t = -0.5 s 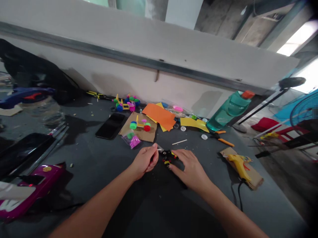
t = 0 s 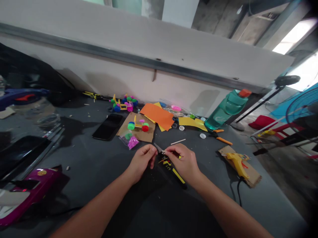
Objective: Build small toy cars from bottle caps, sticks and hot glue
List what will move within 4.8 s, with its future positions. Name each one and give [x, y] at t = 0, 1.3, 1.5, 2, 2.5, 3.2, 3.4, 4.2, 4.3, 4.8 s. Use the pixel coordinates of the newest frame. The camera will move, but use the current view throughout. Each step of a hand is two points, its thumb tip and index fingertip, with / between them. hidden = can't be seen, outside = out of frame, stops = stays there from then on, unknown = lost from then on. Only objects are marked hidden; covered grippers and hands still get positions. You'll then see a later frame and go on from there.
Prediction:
black and yellow scissors: [165, 157] [165, 157] [165, 157] [165, 157] [165, 157] [165, 157] [165, 157] [168, 148] [165, 150] [165, 153]
short white stick: [162, 152] [161, 154] [162, 154] [161, 153] [153, 143] [153, 143] [153, 143] hidden hidden hidden
long white stick: [178, 141] [167, 154] [167, 155] [167, 154] [172, 148] [166, 151] [161, 153] [149, 143] stops
left hand: [158, 148]/[157, 156] [160, 154]/[159, 156] [161, 154]/[160, 156] [161, 150]/[162, 155] [162, 160]/[163, 158] [161, 153]/[165, 151] [160, 151]/[162, 151] [151, 143]/[152, 145] [150, 143]/[151, 147] [150, 144]/[151, 150]
right hand: [168, 152]/[166, 153] [169, 154]/[164, 155] [166, 156]/[163, 156] [168, 154]/[164, 156] [172, 149]/[169, 149] [166, 153]/[164, 155] [163, 157]/[165, 158] [175, 161]/[173, 148] [173, 165]/[171, 152] [172, 168]/[172, 153]

